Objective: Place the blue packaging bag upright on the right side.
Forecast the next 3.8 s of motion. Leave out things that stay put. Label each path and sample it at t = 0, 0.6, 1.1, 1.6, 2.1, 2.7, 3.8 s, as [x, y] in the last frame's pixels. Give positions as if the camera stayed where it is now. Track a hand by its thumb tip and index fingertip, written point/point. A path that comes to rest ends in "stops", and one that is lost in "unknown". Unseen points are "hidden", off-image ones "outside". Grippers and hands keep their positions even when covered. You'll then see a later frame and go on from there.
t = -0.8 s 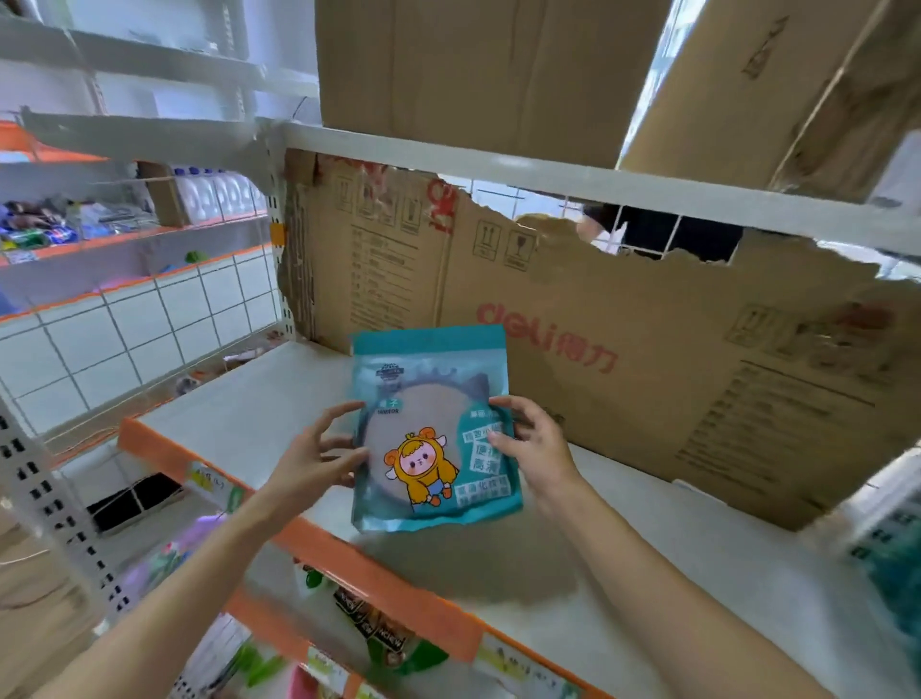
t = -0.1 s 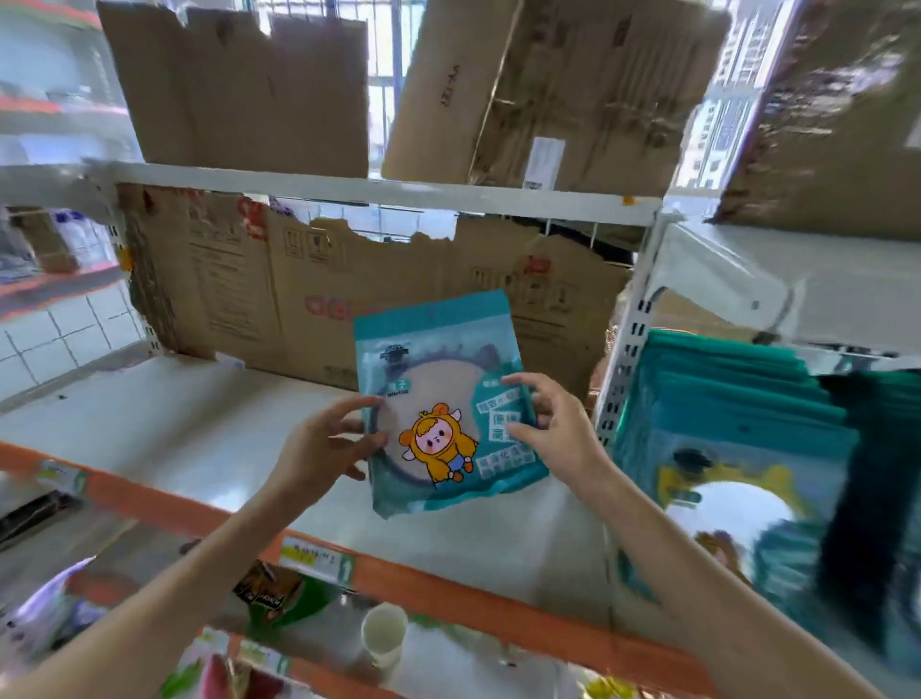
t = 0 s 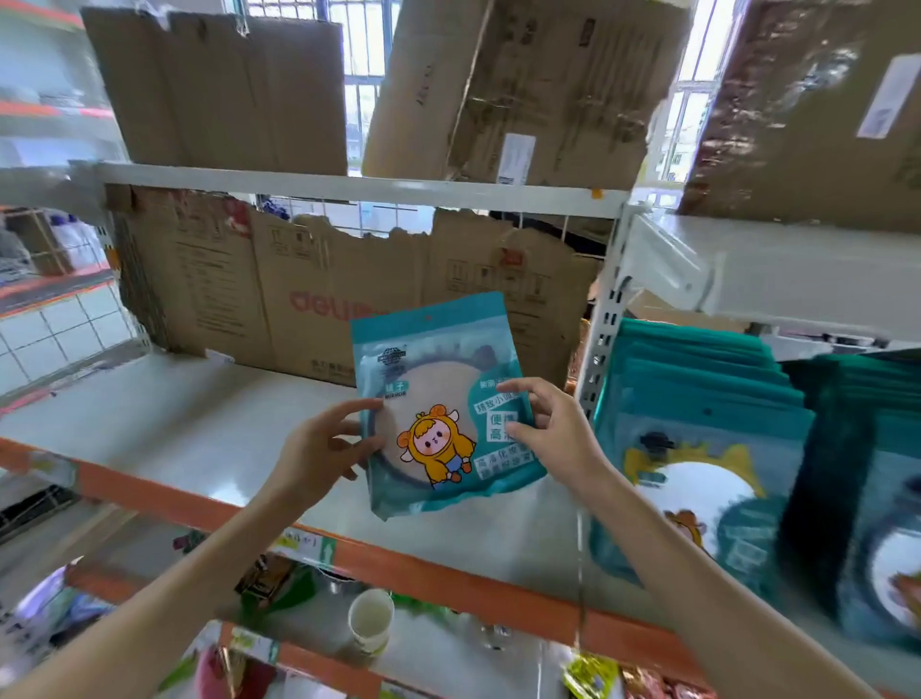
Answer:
teal cartoon packaging bag: [443, 405] [644, 487] [790, 634] [920, 599] outside outside outside
left hand: [379, 442]/[384, 405] [555, 545]/[568, 467] [669, 676]/[672, 591] [797, 636]/[805, 565] [910, 605]/[907, 542] [882, 619]/[877, 536] outside
right hand: [502, 425]/[496, 388] [732, 539]/[731, 498] outside/[910, 687] outside outside outside outside

